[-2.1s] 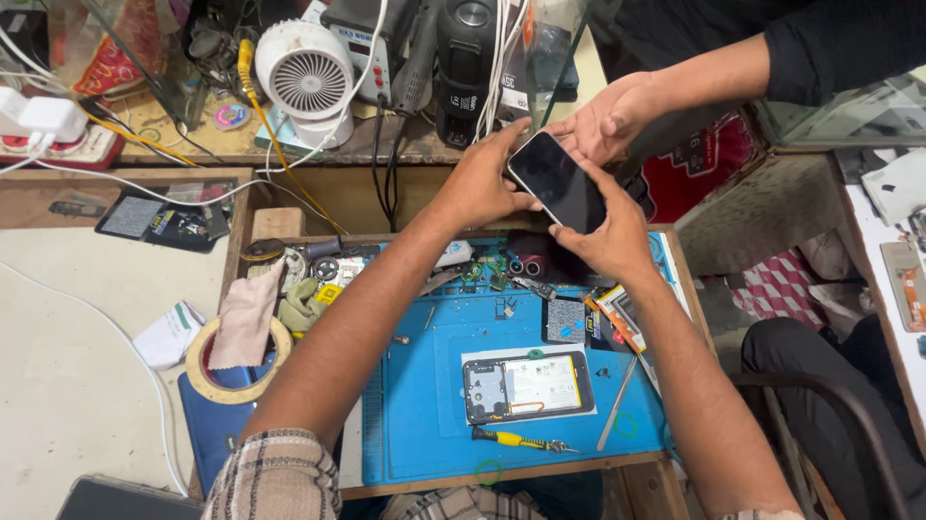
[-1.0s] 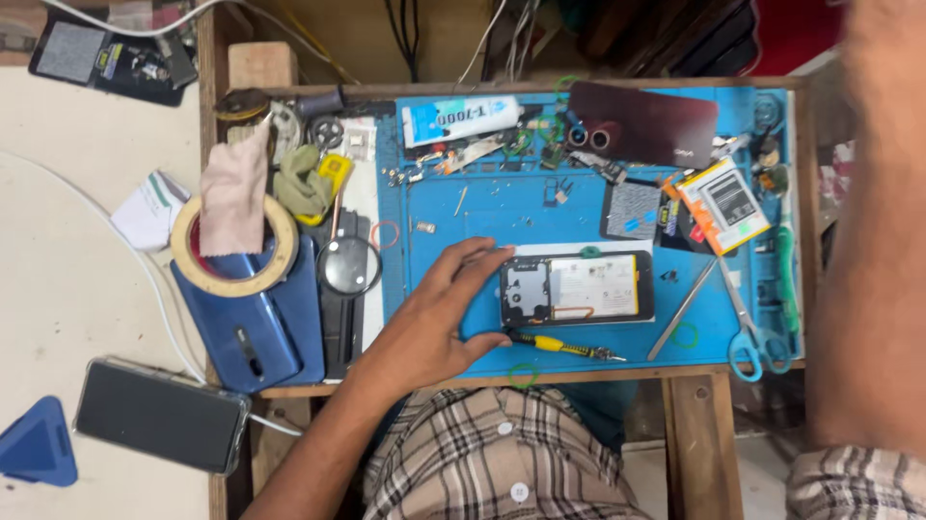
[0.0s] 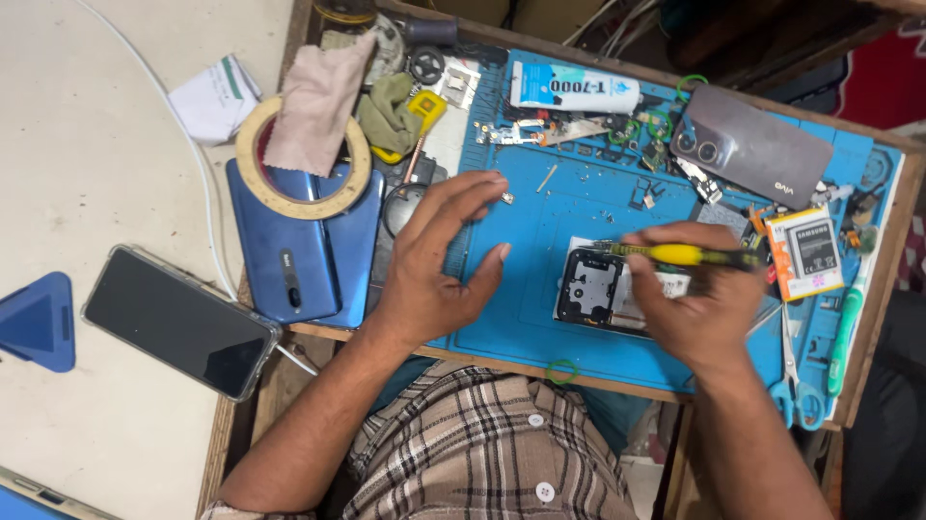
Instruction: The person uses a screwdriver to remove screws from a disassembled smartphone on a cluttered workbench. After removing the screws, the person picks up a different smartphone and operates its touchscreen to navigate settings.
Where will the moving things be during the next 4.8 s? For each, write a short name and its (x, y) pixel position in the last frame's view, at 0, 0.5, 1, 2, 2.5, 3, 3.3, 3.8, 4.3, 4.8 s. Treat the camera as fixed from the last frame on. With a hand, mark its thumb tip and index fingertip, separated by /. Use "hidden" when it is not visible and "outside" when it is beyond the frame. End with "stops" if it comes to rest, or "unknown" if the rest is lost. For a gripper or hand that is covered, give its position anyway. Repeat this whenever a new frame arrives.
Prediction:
yellow and black screwdriver: (676, 254) (675, 267) (686, 303) (735, 321) (679, 370) (649, 358) (631, 356) (634, 368) (638, 379) (641, 390)
left hand: (502, 248)/(501, 182) (551, 292)/(552, 246) (574, 288)/(572, 270) (574, 357)/(606, 249) (567, 355)/(604, 252) (574, 357)/(613, 257) (567, 348)/(609, 274) (573, 340)/(610, 274) (543, 288)/(559, 275) (554, 316)/(567, 285)
right hand: (634, 256)/(656, 242) (626, 263)/(652, 247) (632, 295)/(659, 284) (673, 322)/(711, 310) (634, 369)/(677, 366) (607, 358)/(691, 374) (593, 361)/(670, 365) (611, 390)/(631, 378) (626, 404)/(653, 401) (615, 385)/(634, 373)

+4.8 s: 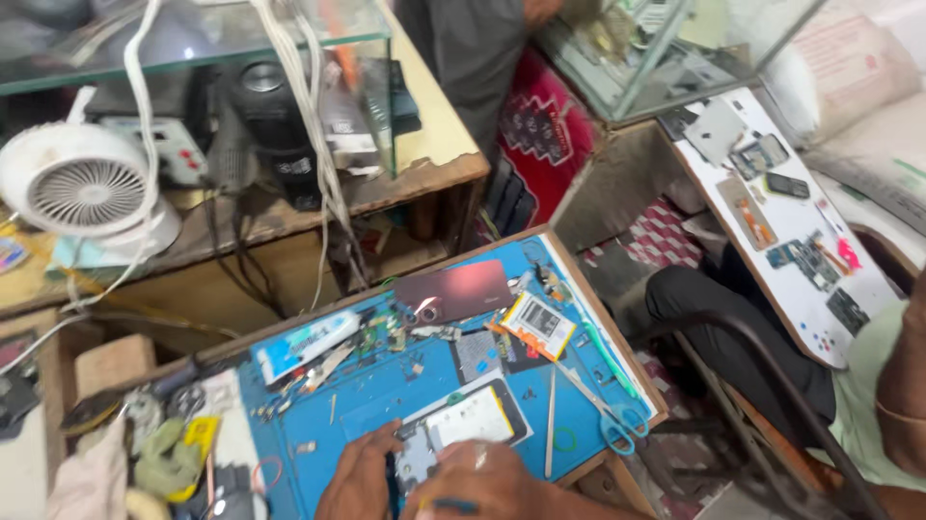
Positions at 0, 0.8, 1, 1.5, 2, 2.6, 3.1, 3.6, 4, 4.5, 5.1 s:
yellow and black screwdriver: (434, 504) (409, 511) (412, 499) (406, 483) (419, 471) (408, 479) (407, 481) (410, 486) (410, 479) (410, 482) (428, 479)
left hand: (405, 482)/(393, 451) (401, 499)/(381, 443) (408, 505)/(383, 440) (410, 508)/(382, 449) (410, 518)/(375, 433) (413, 503)/(373, 438) (417, 505)/(378, 438) (418, 506)/(377, 438) (418, 504)/(379, 438) stops
right hand: (422, 514)/(420, 496) outside (419, 518)/(410, 503) (412, 516)/(404, 471) (422, 490)/(429, 448) (415, 496)/(420, 462) (415, 502)/(412, 468) (417, 506)/(413, 470) (414, 497)/(412, 465) (416, 509)/(415, 469) (428, 499)/(443, 448)

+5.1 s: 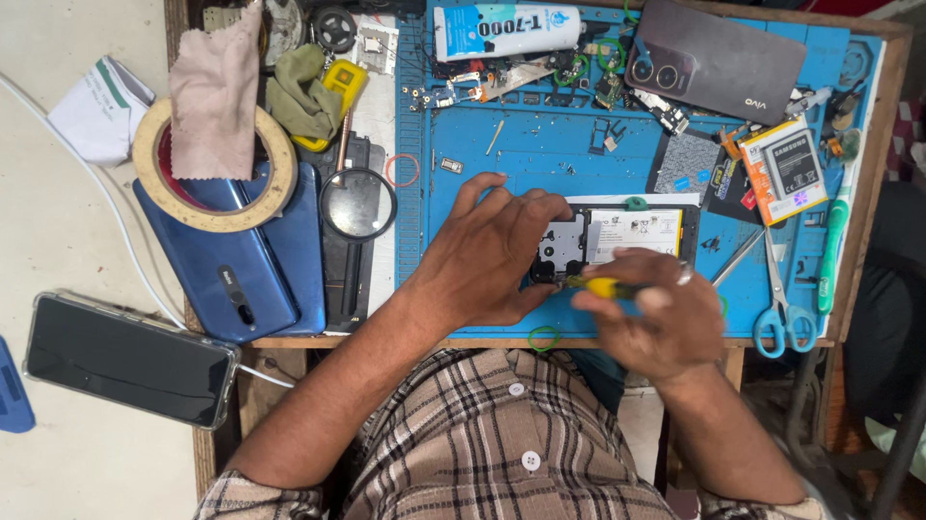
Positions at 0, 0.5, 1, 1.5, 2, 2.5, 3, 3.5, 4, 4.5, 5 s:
yellow and black screwdriver: (602, 287) (881, 287) (879, 256) (648, 135) (564, 137) (699, 143) (663, 149) (641, 142) (678, 151) (737, 193) (683, 221)
left hand: (549, 288)/(558, 208) (557, 296)/(560, 207) (542, 322)/(557, 212) (490, 338)/(477, 317) (485, 299)/(473, 275) (546, 221)/(532, 181) (512, 186)/(513, 176) (505, 193)/(504, 165) (575, 218)/(567, 197) (558, 212)/(546, 203) (558, 214)/(544, 202)
right hand: (581, 302)/(654, 272) (871, 289)/(841, 287) (863, 255)/outside (627, 145)/(729, 105) (553, 148)/(615, 107) (679, 144)/(782, 122) (648, 152)/(741, 131) (626, 148)/(714, 120) (699, 135)/(744, 118) (720, 186)/(842, 179) (653, 218)/(788, 227)

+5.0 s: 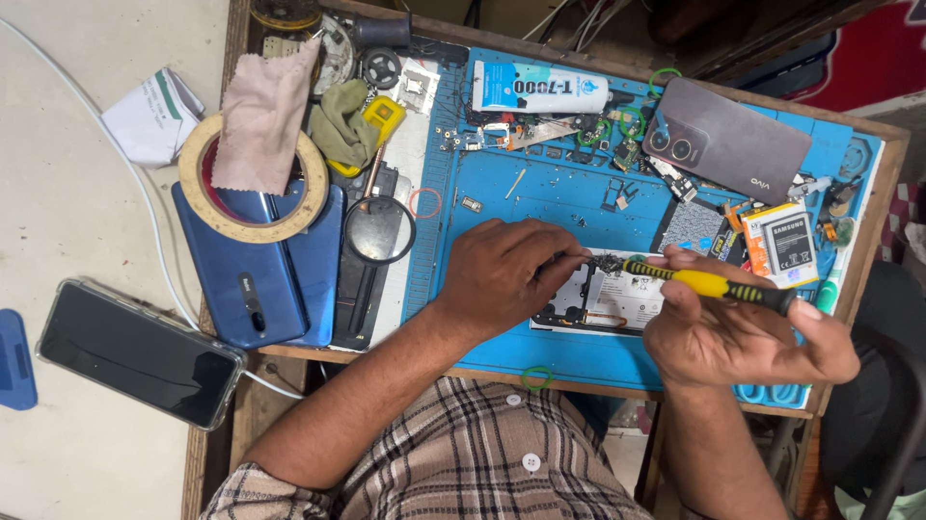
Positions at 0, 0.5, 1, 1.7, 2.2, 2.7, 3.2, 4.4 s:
yellow and black screwdriver: (700, 283) (720, 298) (813, 327) (764, 297) (748, 292) (737, 279) (735, 272) (730, 273)
disassembled smartphone with exposed battery: (609, 296) (609, 296) (607, 290) (594, 285) (589, 287) stops
left hand: (582, 262)/(570, 251) (605, 287)/(609, 232) (613, 337)/(629, 262) (620, 336)/(628, 249) (616, 336)/(621, 252) (615, 335)/(617, 250) (615, 333)/(619, 253) (634, 323)/(642, 247)
right hand: (672, 277)/(794, 299) (699, 294)/(807, 333) (797, 323)/(888, 358) (743, 297)/(839, 320) (718, 298)/(821, 318) (699, 291)/(805, 301) (698, 289)/(814, 277) (705, 286)/(790, 266)

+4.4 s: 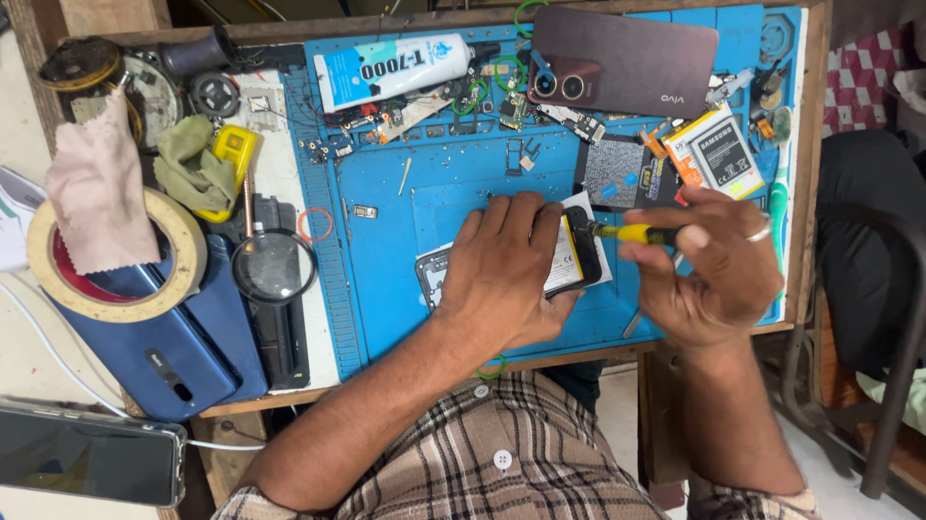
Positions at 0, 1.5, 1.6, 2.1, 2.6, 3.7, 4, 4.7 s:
yellow and black screwdriver: (634, 233) (642, 237) (656, 230) (711, 187) (549, 173) (572, 172) (552, 182) (631, 203)
disassembled smartphone with exposed battery: (515, 260) (515, 262) (516, 263) (517, 270) (517, 270) (506, 271) (498, 275) (513, 276)
left hand: (566, 293)/(553, 212) (568, 299)/(556, 212) (568, 303)/(556, 214) (556, 403)/(569, 366) (425, 304)/(415, 267) (468, 315)/(441, 201) (452, 332)/(421, 214) (516, 258)/(497, 223)
right hand: (616, 249)/(688, 216) (625, 244)/(701, 227) (661, 241)/(758, 229) (698, 189)/(813, 180) (546, 175)/(621, 155) (569, 175)/(646, 155) (549, 188)/(623, 165) (635, 205)/(719, 196)

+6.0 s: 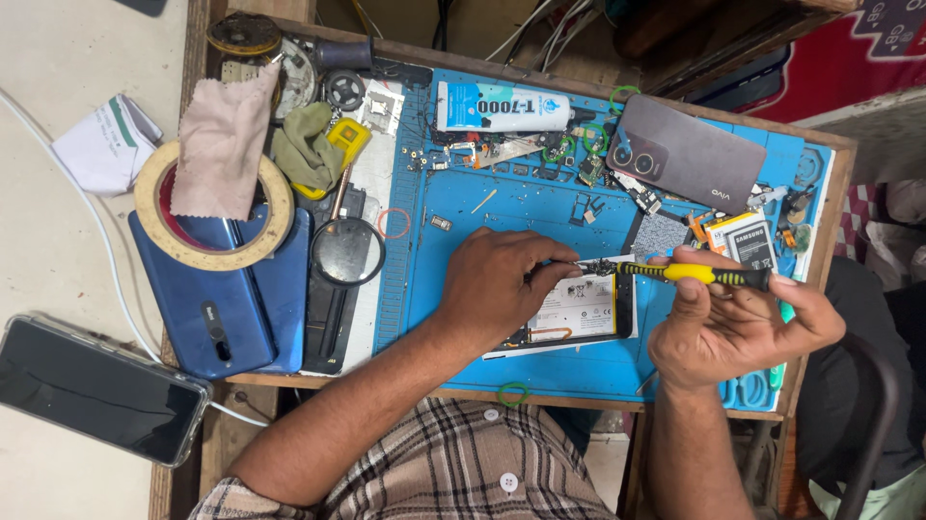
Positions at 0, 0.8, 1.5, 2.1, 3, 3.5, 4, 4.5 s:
yellow and black screwdriver: (689, 273) (675, 275) (738, 300) (706, 295) (694, 295) (696, 289) (703, 294) (707, 295)
left hand: (574, 270)/(571, 264) (573, 274)/(576, 269) (567, 281)/(575, 246) (615, 355)/(615, 278) (614, 357)/(611, 284) stops
right hand: (694, 275)/(768, 284) (669, 282)/(751, 285) (732, 308)/(808, 320) (696, 309)/(766, 318) (659, 310)/(753, 294) (656, 323)/(749, 303) (664, 311)/(757, 298) (674, 295)/(761, 302)

